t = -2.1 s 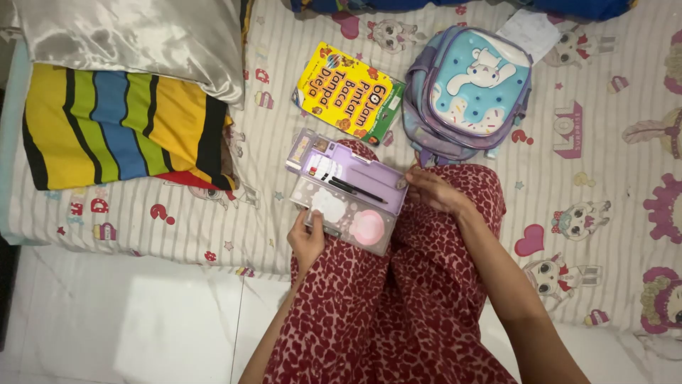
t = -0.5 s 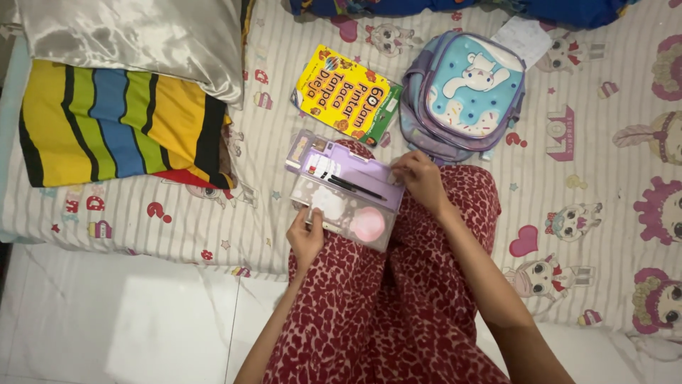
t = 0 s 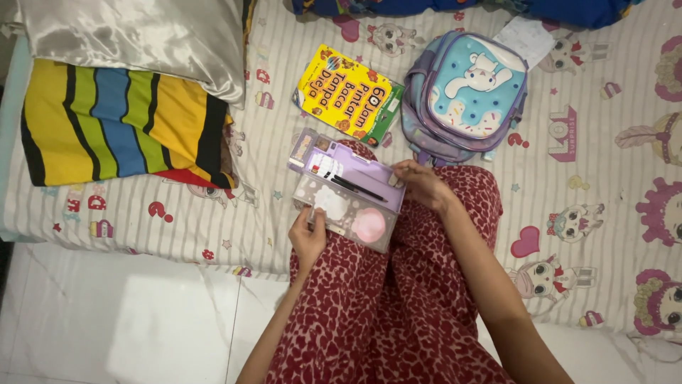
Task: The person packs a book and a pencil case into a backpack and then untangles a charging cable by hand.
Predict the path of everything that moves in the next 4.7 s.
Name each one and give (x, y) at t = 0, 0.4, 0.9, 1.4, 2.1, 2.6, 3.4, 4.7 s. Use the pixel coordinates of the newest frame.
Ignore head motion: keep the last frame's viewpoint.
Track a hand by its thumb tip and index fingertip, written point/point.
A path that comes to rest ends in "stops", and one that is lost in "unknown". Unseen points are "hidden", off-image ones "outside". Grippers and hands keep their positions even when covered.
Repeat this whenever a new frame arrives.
purple pencil case: (347, 189) (347, 189) (346, 188) (347, 190) (345, 194) (332, 179) (349, 213) hidden
yellow and green book: (348, 95) (348, 95) (348, 95) (348, 95) (348, 95) (348, 95) (348, 95) (390, 111)
small beige eraser: (395, 179) (395, 180) (393, 176) (394, 179) (396, 183) (380, 213) hidden hidden
left hand: (319, 208)/(319, 205) (319, 209)/(323, 210) (319, 209)/(321, 207) (318, 211)/(318, 207) (311, 214)/(309, 210) (280, 205)/(303, 195) (356, 232)/(351, 207) unknown
right hand: (396, 170)/(393, 170) (397, 171)/(392, 170) (394, 170)/(391, 166) (393, 171)/(385, 176) (403, 176)/(394, 182) (386, 223)/(375, 205) (385, 277)/(380, 236) (403, 158)/(399, 147)

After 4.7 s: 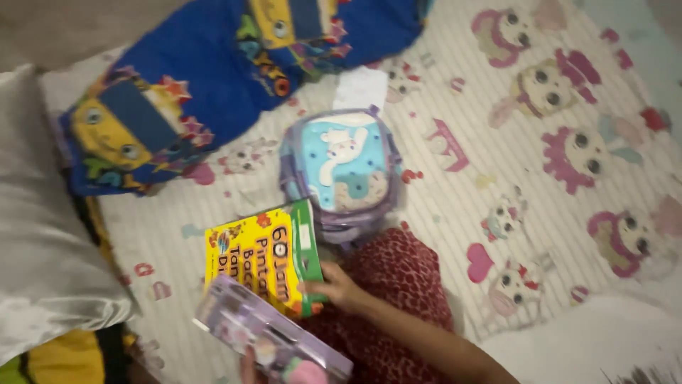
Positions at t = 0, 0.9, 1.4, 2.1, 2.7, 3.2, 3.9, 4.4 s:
purple pencil case: hidden (371, 252) (420, 279) (441, 283) (434, 268) (274, 270) (329, 272) (347, 277)
yellow and green book: (264, 256) (427, 237) (451, 266) (435, 290) (460, 259) (331, 295) (302, 312) (302, 312)
blue and purple bunny backpack: (341, 174) (341, 174) (341, 174) (332, 165) (318, 162) stops
right hand: (303, 289)/(296, 274) (459, 300)/(457, 277) (473, 316)/(452, 301) (488, 316)/(464, 303) (475, 310)/(466, 297) (379, 343)/(369, 295) (370, 270)/(363, 264) (371, 302)/(365, 263)

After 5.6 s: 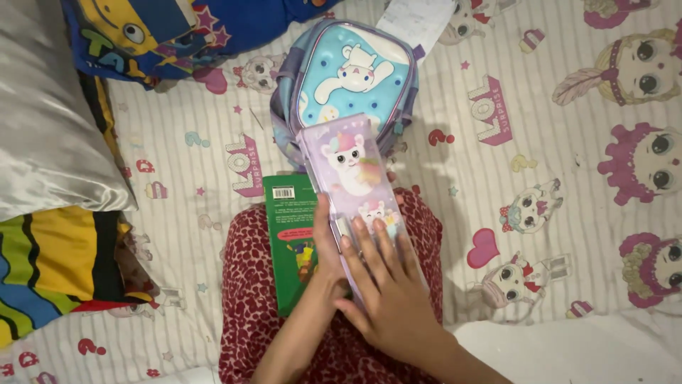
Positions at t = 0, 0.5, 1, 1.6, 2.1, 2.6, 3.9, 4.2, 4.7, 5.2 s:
purple pencil case: (360, 203) (352, 203) (382, 214) (377, 220) hidden hidden (436, 191) (342, 283) (458, 250) (458, 250)
yellow and green book: (298, 240) (298, 240) (311, 239) (339, 231) (411, 206) (410, 205) (529, 267) outside (374, 280) (406, 256)
blue and purple bunny backpack: (346, 91) (346, 91) (346, 91) (346, 91) (346, 91) (344, 93) (246, 301) (243, 318) (282, 292) (311, 243)
left hand: (319, 193)/(372, 176) (346, 195)/(363, 186) (331, 206)/(303, 172) (348, 233)/(337, 204) (406, 224)/(403, 226) (326, 161)/(339, 118) (176, 283)/(152, 268) (194, 294)/(179, 281) (356, 290)/(347, 263) (396, 241)/(392, 228)
right hand: (340, 297)/(349, 239) (360, 286)/(370, 225) (397, 255)/(394, 212) (379, 250)/(393, 215) (424, 228)/(411, 216) (418, 223)/(409, 209) (515, 242)/(510, 225) outside/(424, 337) (343, 299)/(342, 274) (378, 255)/(424, 237)

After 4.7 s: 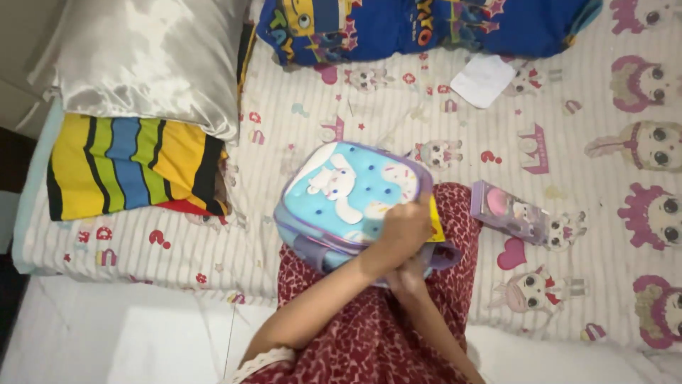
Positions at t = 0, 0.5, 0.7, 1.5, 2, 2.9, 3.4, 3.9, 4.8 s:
purple pencil case: (510, 213) (510, 213) (510, 213) (510, 213) (511, 217) (384, 197) (371, 184) (343, 196) (324, 148)
yellow and green book: (435, 221) (463, 217) (465, 214) (427, 226) (376, 195) (374, 226) (379, 198) (349, 212) (308, 180)
blue and purple bunny backpack: (357, 208) (372, 201) (374, 203) (362, 196) (371, 188) (360, 180) (347, 153) (333, 171) (323, 165)
white sheet of paper: (483, 80) (483, 80) (483, 80) (483, 80) (483, 80) (483, 80) (483, 80) (503, 84) (386, 167)
left hand: (423, 216)/(423, 189) (451, 208)/(450, 197) (451, 200)/(449, 189) (428, 163)/(420, 151) (332, 159)/(331, 155) (351, 169)/(349, 164) (343, 188)/(342, 178) (316, 207)/(312, 198) (286, 162)/(293, 126)
right hand: (393, 246)/(395, 230) (426, 227)/(470, 222) (431, 226)/(469, 220) (432, 236)/(452, 233) (524, 212)/(503, 204) (399, 214)/(393, 169) (440, 135)/(437, 117) (500, 104)/(498, 105) (433, 178)/(434, 165)

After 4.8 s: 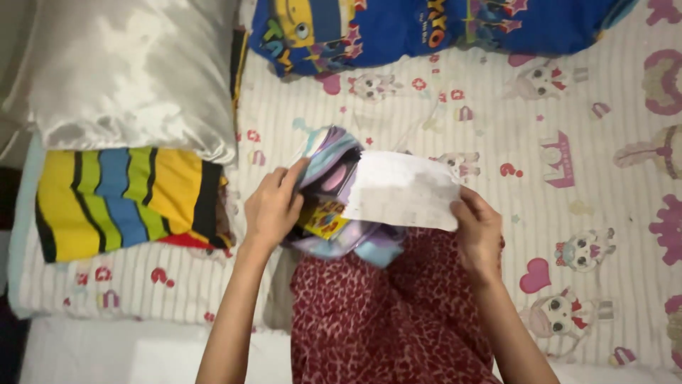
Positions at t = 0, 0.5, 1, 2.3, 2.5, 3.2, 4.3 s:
purple pencil case: (337, 178) (334, 193) hidden hidden hidden hidden hidden
yellow and green book: (322, 217) (328, 222) (344, 209) (327, 209) (324, 212) (310, 221) hidden
blue and purple bunny backpack: (339, 203) (331, 205) (325, 195) (338, 197) (336, 192) (333, 195) (341, 221)
white sheet of paper: (403, 190) (360, 186) hidden hidden hidden hidden hidden
left hand: (297, 197)/(303, 160) (281, 218)/(282, 186) (314, 246)/(306, 238) (296, 232)/(296, 225) (285, 219)/(273, 206) (274, 214)/(280, 207) (341, 306)/(340, 302)
right hand: (455, 204)/(456, 189) (360, 218)/(355, 209) (375, 201)/(371, 185) (398, 173)/(395, 178) (383, 153)/(378, 148) (394, 177)/(394, 178) (367, 291)/(367, 286)

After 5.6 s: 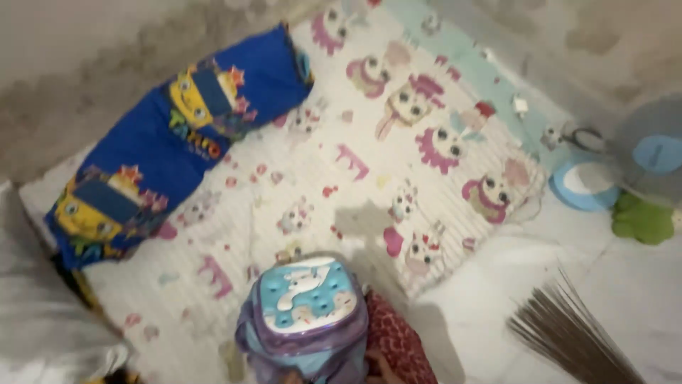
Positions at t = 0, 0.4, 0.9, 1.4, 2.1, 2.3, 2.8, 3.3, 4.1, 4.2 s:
blue and purple bunny backpack: (306, 318) outside hidden hidden hidden hidden hidden hidden hidden hidden
left hand: (302, 359)/(299, 359) outside outside outside unknown
right hand: (361, 378)/(359, 345) outside unknown

